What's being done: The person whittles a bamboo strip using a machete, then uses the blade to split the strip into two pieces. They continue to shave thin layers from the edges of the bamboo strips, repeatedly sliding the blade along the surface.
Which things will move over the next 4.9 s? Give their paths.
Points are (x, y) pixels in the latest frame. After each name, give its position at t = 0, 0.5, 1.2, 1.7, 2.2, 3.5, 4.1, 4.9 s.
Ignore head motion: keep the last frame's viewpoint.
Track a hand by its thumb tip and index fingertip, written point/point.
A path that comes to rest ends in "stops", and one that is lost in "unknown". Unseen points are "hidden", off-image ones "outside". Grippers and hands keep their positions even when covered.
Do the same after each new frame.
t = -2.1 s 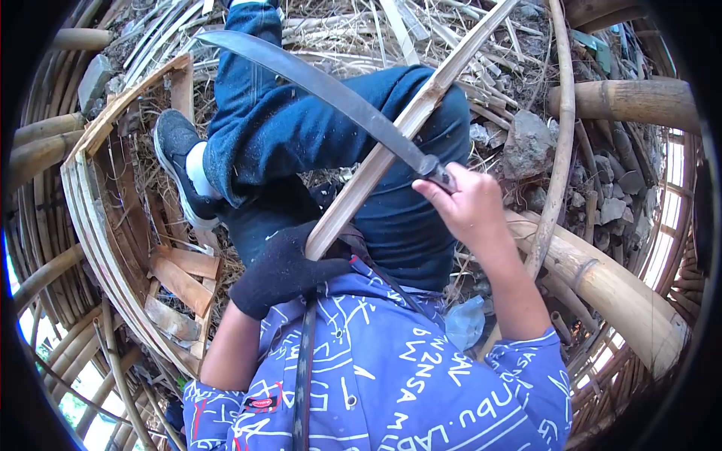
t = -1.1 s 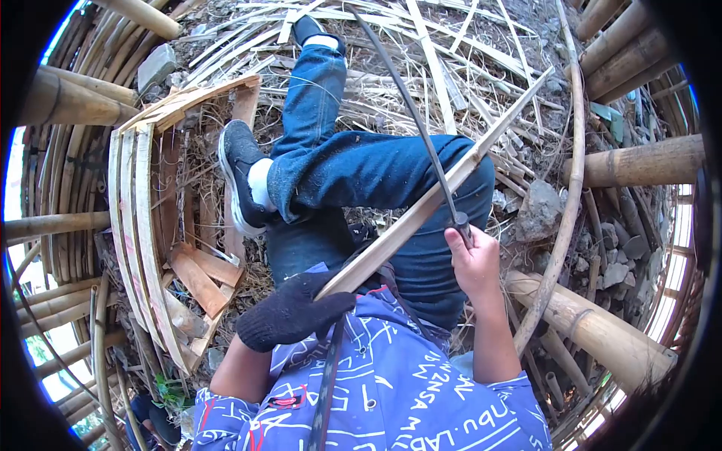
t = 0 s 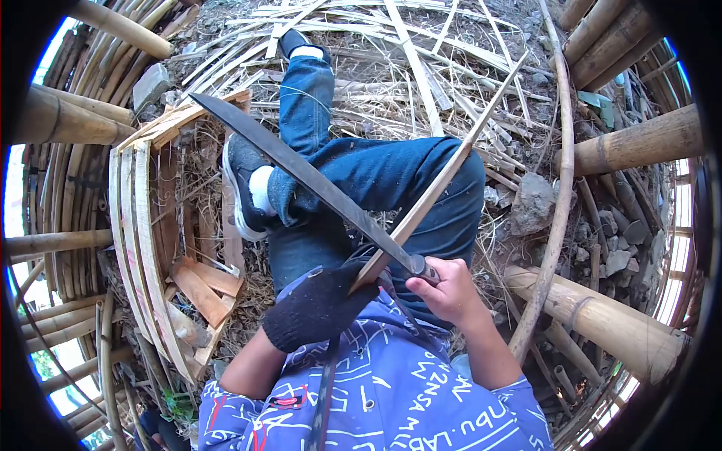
machete: (322, 186) (369, 189) (430, 156) (439, 191) (385, 172) (387, 155) (422, 135) (393, 148)
long bamboo strip: (446, 175) (475, 176) (467, 170) (463, 163) (468, 159) (496, 134) (492, 137) (486, 140)
left hand: (377, 288)/(377, 271) (393, 295)/(392, 282) (397, 292)/(393, 293) (376, 273)/(376, 261) (365, 272)/(360, 255) (387, 248)/(388, 226) (404, 245)/(404, 225) (400, 251)/(405, 221)
right hand: (402, 280)/(429, 280) (437, 266)/(463, 269) (453, 243)/(474, 259) (444, 248)/(448, 273) (420, 253)/(428, 277) (422, 258)/(437, 269) (458, 218)/(470, 229) (454, 228)/(473, 237)

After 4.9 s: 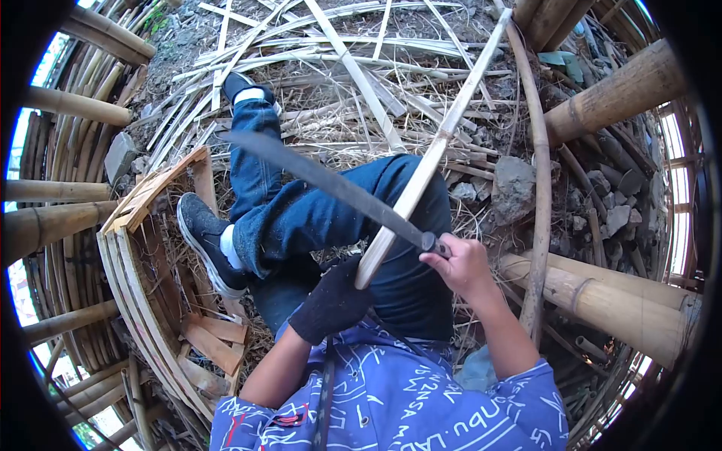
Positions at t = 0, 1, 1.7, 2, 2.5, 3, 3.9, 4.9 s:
machete: (338, 186) (364, 141) (392, 134) (390, 135) (408, 133) (377, 196) (401, 137) (507, 76)
long bamboo strip: (437, 149) (479, 135) (509, 145) (504, 132) (511, 118) (511, 110) (493, 124) (506, 127)
left hand: (368, 287)/(369, 255) (371, 313)/(373, 276) (372, 295)/(361, 275) (380, 304)/(368, 284) (383, 309)/(369, 288) (375, 313)/(364, 282) (371, 315)/(359, 293) (369, 313)/(361, 292)
right hand: (416, 255)/(444, 254) (448, 267)/(463, 257) (435, 284)/(452, 271) (436, 286)/(450, 274) (452, 283)/(469, 274) (440, 305)/(471, 291) (448, 277)/(472, 267) (507, 202)/(513, 220)

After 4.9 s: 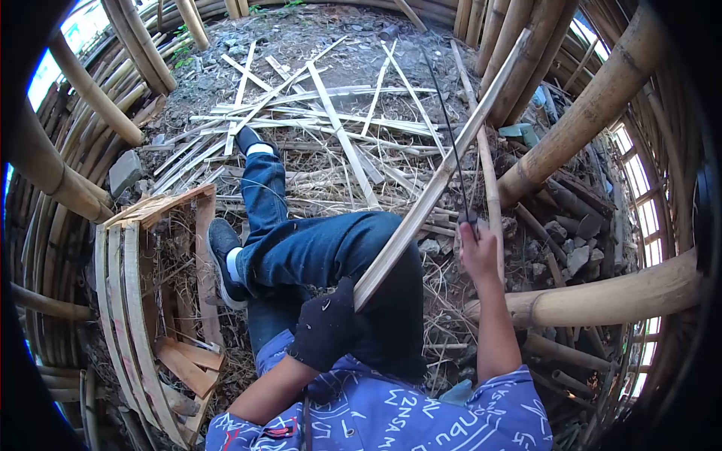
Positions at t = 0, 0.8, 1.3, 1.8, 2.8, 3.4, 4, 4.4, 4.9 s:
machete: (452, 141) (366, 180) (364, 174) (386, 160) (441, 184) (398, 144) (329, 186) (369, 161) (401, 151)
long bamboo strip: (447, 169) (443, 182) (443, 175) (440, 173) (435, 175) (440, 184) (405, 204) (393, 210) (390, 203)
left hand: (354, 305)/(349, 286) (351, 306)/(348, 287) (349, 308)/(346, 291) (353, 312)/(351, 288) (343, 316)/(341, 294) (303, 332)/(301, 307) (285, 292)/(272, 285) (293, 283)/(273, 281) (300, 292)/(284, 293)
right hand: (455, 226)/(463, 244) (430, 253)/(448, 252) (427, 249)/(442, 252) (418, 251)/(437, 254) (450, 219)/(462, 224) (437, 232)/(449, 247) (395, 266)/(417, 271) (414, 261)/(413, 268) (409, 267)/(413, 253)

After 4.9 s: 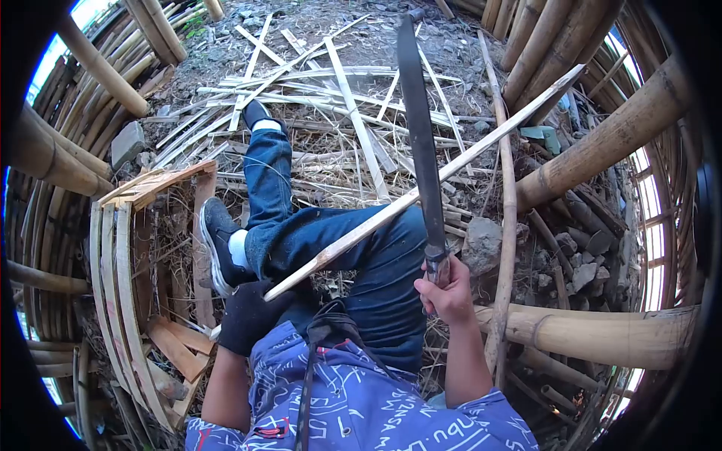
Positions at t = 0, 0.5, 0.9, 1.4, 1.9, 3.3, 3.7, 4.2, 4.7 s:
machete: (422, 147) (417, 133) (402, 136) (339, 180) (322, 173) (306, 203) (316, 183) (316, 36) (397, 36)
long bamboo strip: (403, 203) (326, 247) (306, 205) (262, 169) (313, 209) (332, 211) (329, 182) (353, 143) (318, 104)
left hand: (294, 294)/(277, 291) (251, 283)/(222, 278) (190, 199)/(173, 194) (166, 117)/(160, 113) (250, 128)/(226, 112) (339, 348)/(351, 326) (393, 337)/(398, 325) (426, 286)/(426, 271) (280, 230)/(284, 221)
right hand: (416, 279)/(423, 264) (427, 267)/(432, 249) (439, 250)/(447, 237) (413, 260)/(423, 248) (364, 251)/(376, 242) (369, 256)/(376, 242) (381, 254)/(393, 239) (356, 159)/(365, 156) (413, 166)/(416, 150)

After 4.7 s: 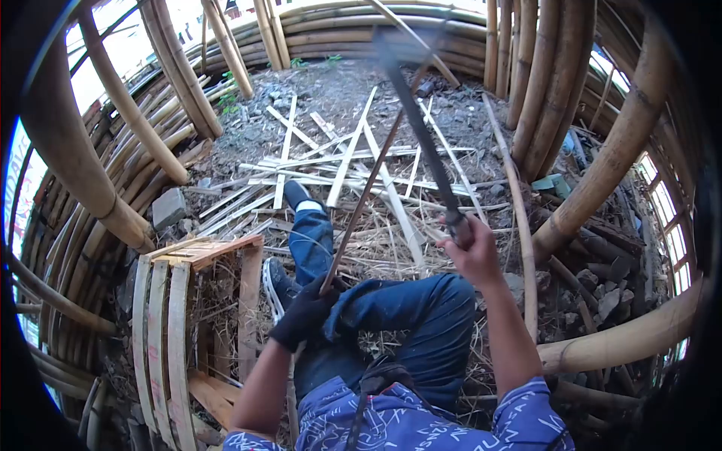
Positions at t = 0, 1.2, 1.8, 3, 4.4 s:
machete: (423, 135) (477, 206) (451, 219) (383, 243) (375, 304)
long bamboo strip: (367, 192) (381, 285) (354, 303) (418, 310) (414, 332)
left hand: (340, 293)/(342, 286) (285, 383)/(280, 368) (312, 329)/(292, 305) (382, 341)/(383, 339) (385, 355)/(377, 354)
right hand: (443, 236)/(445, 223) (468, 296)/(473, 292) (448, 296)/(454, 294) (404, 328)/(416, 314) (412, 356)/(423, 347)

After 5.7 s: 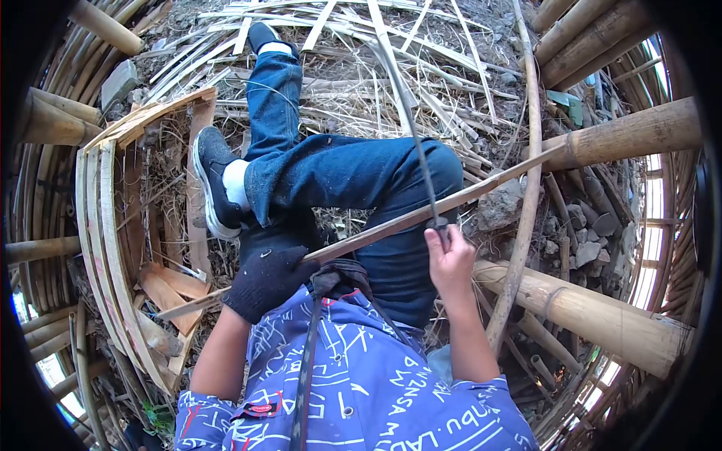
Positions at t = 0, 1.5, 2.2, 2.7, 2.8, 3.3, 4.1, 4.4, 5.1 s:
machete: (415, 141) (395, 127) (408, 123) (408, 132) (387, 155) (468, 126) (385, 167) (408, 146) (452, 128)
long bamboo strip: (378, 232) (431, 205) (438, 203) (431, 202) (427, 206) (429, 200) (426, 208) (426, 203) (426, 196)
left hand: (314, 264)/(303, 261) (332, 265)/(322, 266) (340, 264)/(331, 265) (337, 263)/(328, 267) (335, 268)/(326, 270) (337, 265)/(326, 265) (334, 268)/(324, 270) (331, 268)/(322, 267) (331, 264)/(321, 265)
right hand: (424, 229)/(436, 238) (451, 220)/(477, 219) (453, 223)/(480, 230) (445, 230)/(474, 232) (461, 223)/(488, 228) (466, 214)/(480, 225) (461, 242)/(483, 242) (466, 242)/(488, 250) (469, 232)/(490, 243)

